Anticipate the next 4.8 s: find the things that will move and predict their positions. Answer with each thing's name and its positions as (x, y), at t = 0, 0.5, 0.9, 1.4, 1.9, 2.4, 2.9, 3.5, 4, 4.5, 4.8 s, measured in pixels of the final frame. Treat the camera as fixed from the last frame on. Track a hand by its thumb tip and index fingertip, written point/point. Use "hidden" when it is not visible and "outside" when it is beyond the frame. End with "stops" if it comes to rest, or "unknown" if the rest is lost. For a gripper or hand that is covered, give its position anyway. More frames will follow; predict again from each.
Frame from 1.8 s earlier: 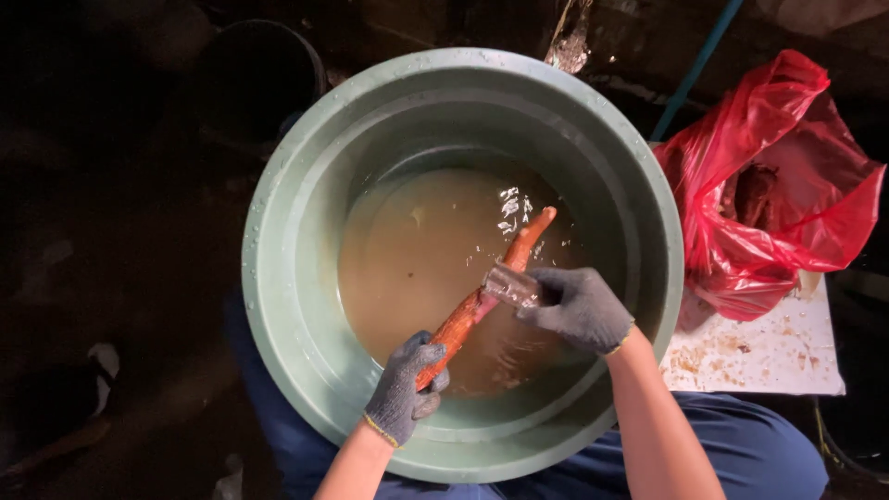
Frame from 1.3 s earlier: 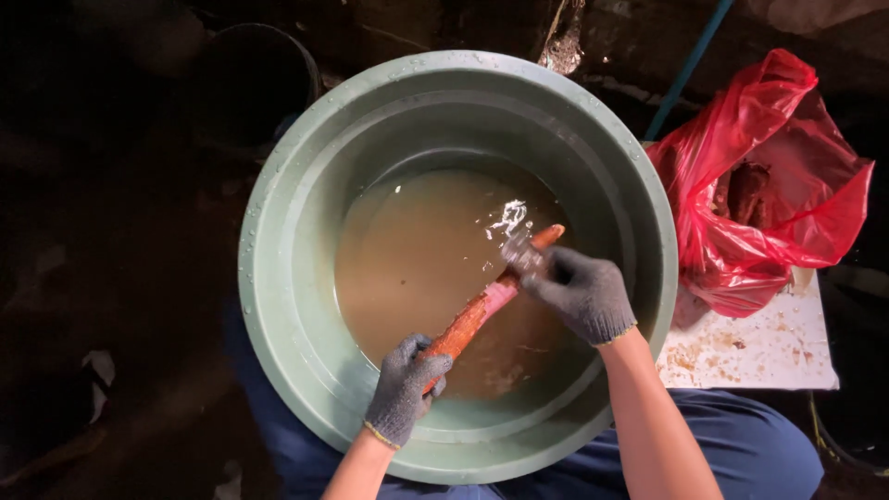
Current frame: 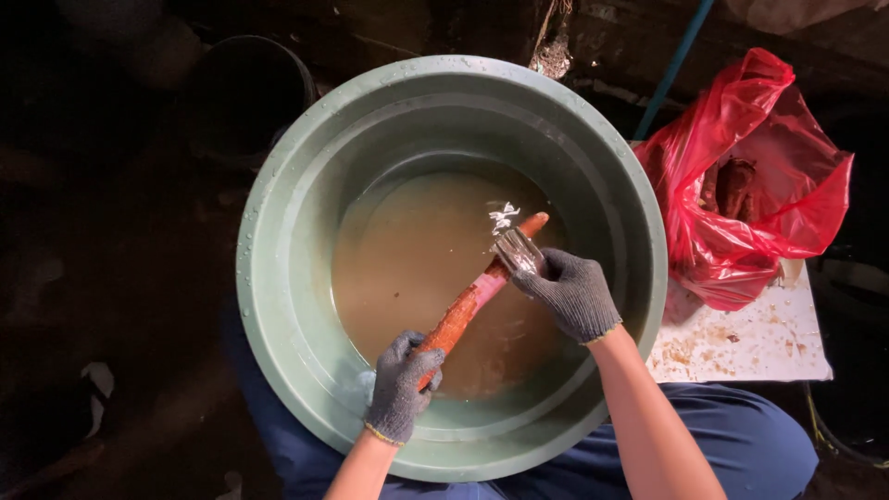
reddish-brown cassava root: (481, 290) (478, 287) (479, 288) (468, 286) (470, 282) (479, 294) (480, 291) (469, 275) (472, 277) (465, 283) (469, 291)
small scrubbing brush: (521, 256) (516, 263) (553, 233) (497, 303) (497, 304) (497, 303) (493, 302) (505, 289) (501, 300) (497, 294) (491, 310)
left hand: (433, 355)/(430, 351) (425, 352)/(424, 350) (419, 353)/(422, 348) (419, 352)/(421, 352) (418, 345)/(440, 354) (431, 348)/(451, 361) (457, 365)/(453, 369) (451, 355)/(431, 342) (447, 352)/(430, 332) (433, 345)/(419, 329) (430, 348)/(423, 333)
right hand: (524, 279)/(530, 268) (522, 292)/(528, 274) (550, 262)/(560, 241) (511, 334)/(509, 310) (511, 336)/(503, 306) (514, 327)/(513, 312) (507, 329)/(512, 313) (517, 314)/(527, 302) (518, 325)/(510, 290) (510, 316)/(503, 289) (505, 332)/(501, 311)

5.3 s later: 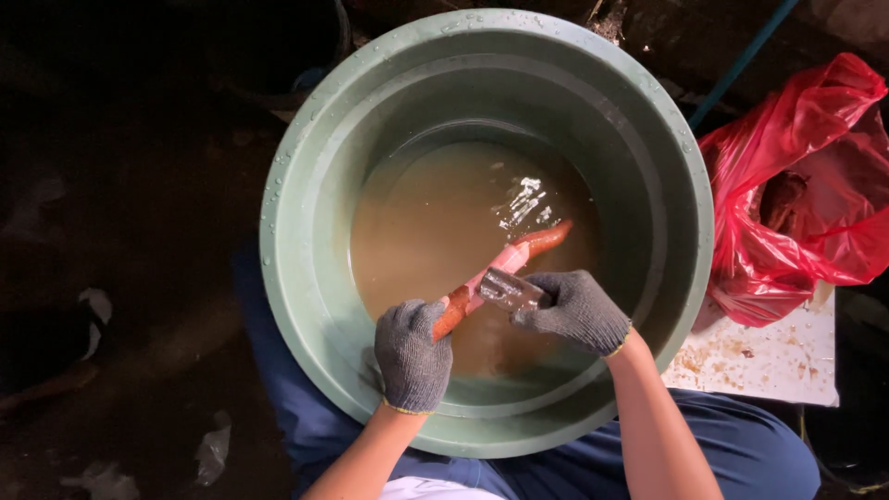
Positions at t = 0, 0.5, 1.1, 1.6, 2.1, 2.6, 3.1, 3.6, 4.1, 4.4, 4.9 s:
reddish-brown cassava root: (496, 268) (499, 274) (485, 270) (486, 280) (480, 272) (488, 264) (476, 270) (474, 268) (478, 271) (459, 276) (462, 278)
small scrubbing brush: (513, 292) (525, 284) (559, 236) (542, 248) (541, 254) (544, 248) (521, 270) (529, 261) stops
left hand: (444, 326)/(444, 304) (442, 322)/(445, 311) (464, 318)/(445, 301) (452, 326)/(448, 300) (435, 295)/(431, 281) (458, 286)/(447, 251) (486, 273)/(459, 252) (500, 277)/(474, 244) (504, 282)/(486, 249) (477, 262)/(477, 252) (479, 269)/(480, 257)
right hand: (524, 323)/(521, 300) (534, 308)/(533, 297) (546, 257)/(568, 262) (527, 273)/(561, 274) (530, 274)/(564, 279) (535, 273)/(564, 271) (513, 300)/(532, 284) (523, 288)/(548, 280) stops

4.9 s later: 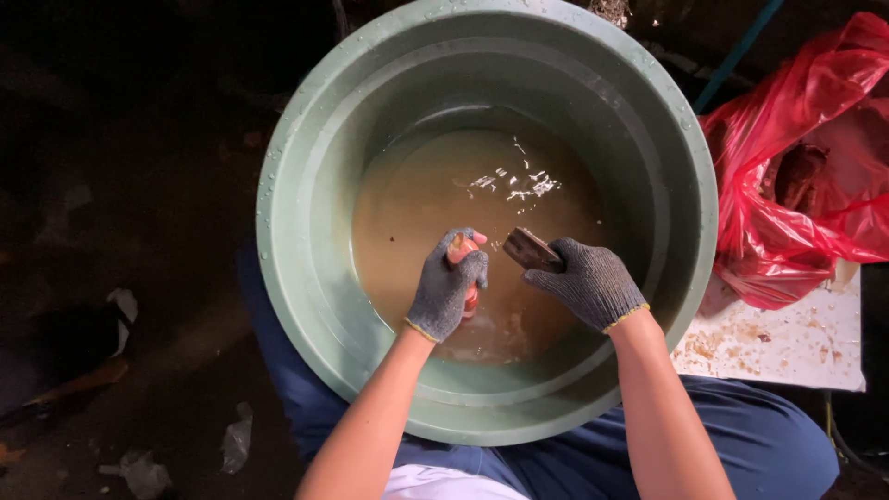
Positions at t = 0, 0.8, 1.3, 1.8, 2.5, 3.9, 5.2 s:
reddish-brown cassava root: (465, 268) (481, 273) (491, 266) (468, 235) (484, 241) (483, 239) (499, 253)
small scrubbing brush: (533, 253) (534, 254) (539, 252) (545, 244) (550, 246) (543, 284) (538, 296)
left hand: (482, 258)/(483, 246) (497, 274)/(502, 255) (508, 288)/(501, 255) (487, 253)/(461, 221) (493, 263)/(471, 230) (495, 254)/(480, 245) (510, 271)/(487, 261)
right hand: (524, 280)/(553, 266) (526, 281)/(553, 265) (534, 277)/(556, 263) (535, 268)/(566, 262) (538, 267)/(568, 263) (540, 299)/(555, 292) (536, 304)/(551, 301)

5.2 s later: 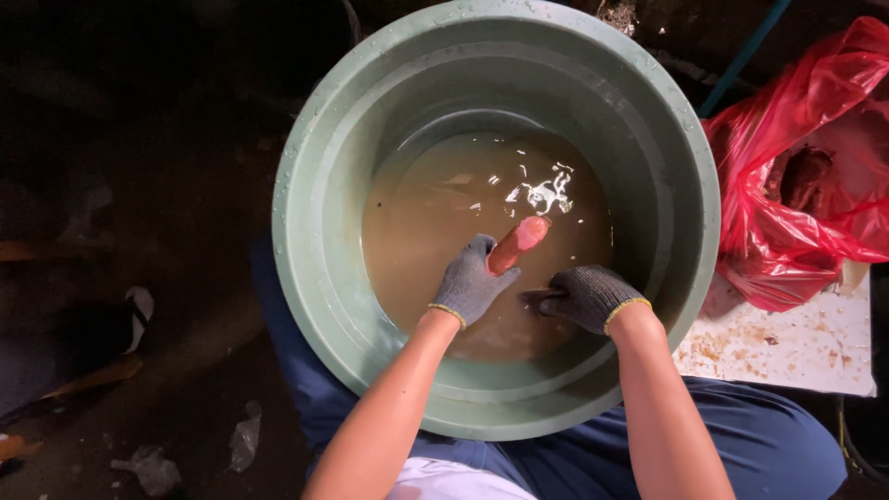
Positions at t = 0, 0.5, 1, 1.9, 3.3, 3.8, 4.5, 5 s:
reddish-brown cassava root: (506, 254) (494, 244) (479, 256) (477, 259) (472, 258) (473, 259) stops
left hand: (517, 272)/(494, 262) (519, 263)/(495, 242) (506, 256)/(486, 245) (504, 253)/(486, 246) (494, 235)/(485, 244) (497, 242)/(482, 246) (488, 229)/(484, 240) (463, 223)/(489, 239)

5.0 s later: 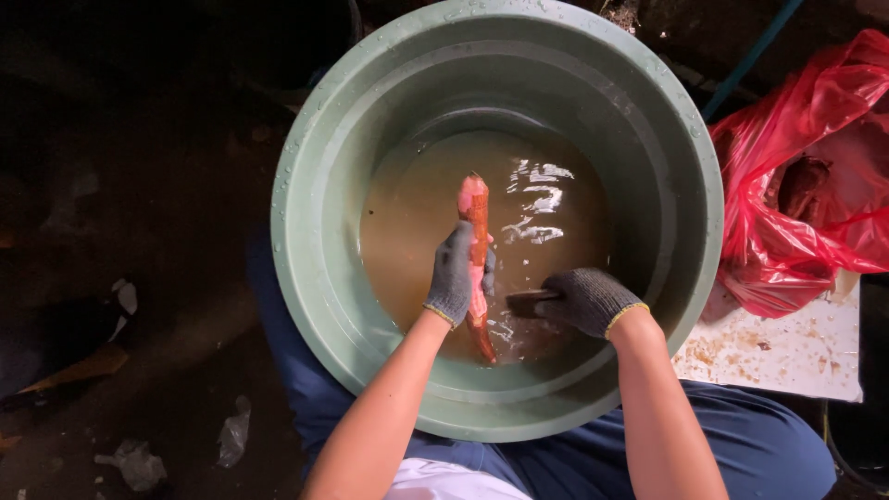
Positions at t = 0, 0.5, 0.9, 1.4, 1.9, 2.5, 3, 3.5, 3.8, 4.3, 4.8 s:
small scrubbing brush: (533, 301) (537, 298) (541, 296) (528, 299) (537, 299) (550, 256) (550, 258) (551, 259) (550, 260) (537, 263) (536, 284)
left hand: (463, 222)/(488, 239) (459, 222)/(490, 241) (473, 230)/(491, 243) (474, 232)/(488, 237) (454, 226)/(490, 236) (489, 253)/(477, 241) (506, 269)/(465, 251) (480, 272)/(456, 259) (494, 275)/(457, 244) (478, 290)/(457, 265) (470, 288)/(457, 274)
right hand: (544, 309)/(550, 299) (542, 300)/(549, 295) (540, 301)/(550, 296) (540, 307)/(547, 297) (543, 307)/(549, 299) (544, 266)/(560, 261) (552, 269)/(566, 265) (551, 267)/(567, 261) (554, 268)/(568, 266) (540, 272)/(555, 261) (534, 295)/(552, 285)

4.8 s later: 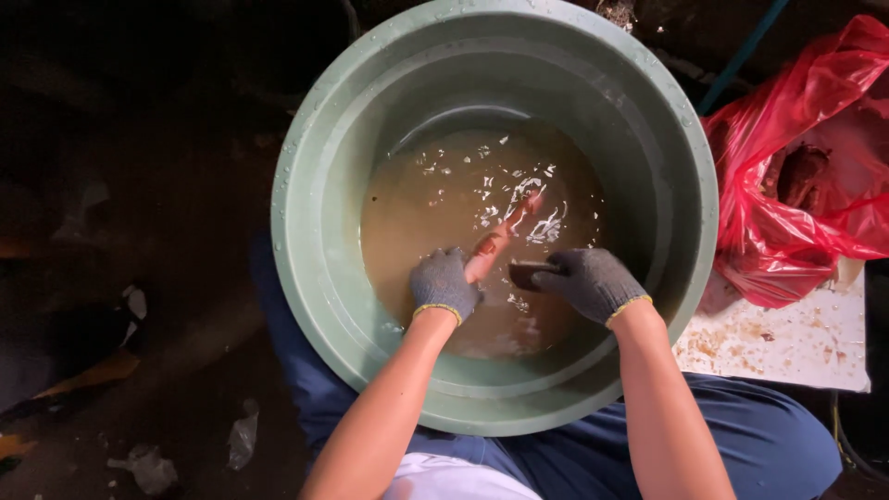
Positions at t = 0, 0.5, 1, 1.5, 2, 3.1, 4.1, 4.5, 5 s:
reddish-brown cassava root: (483, 258) (488, 261) (495, 261) (503, 254) (509, 254) (510, 252) stops
small scrubbing brush: (535, 275) (540, 274) (527, 255) (508, 274) (497, 282) (520, 252) stops
left hand: (470, 281)/(457, 268) (476, 285)/(464, 276) (476, 292)/(459, 280) (473, 288)/(455, 268) (490, 291)/(472, 273) (473, 271)/(477, 276) (473, 274)/(478, 264) (463, 273)/(469, 259) (483, 283)/(468, 251)
right hand: (533, 286)/(551, 276) (539, 281)/(552, 272) (544, 252)/(549, 238) (515, 298)/(524, 282) (510, 298)/(513, 279) (525, 271)/(528, 264) (527, 267)/(532, 269) stops

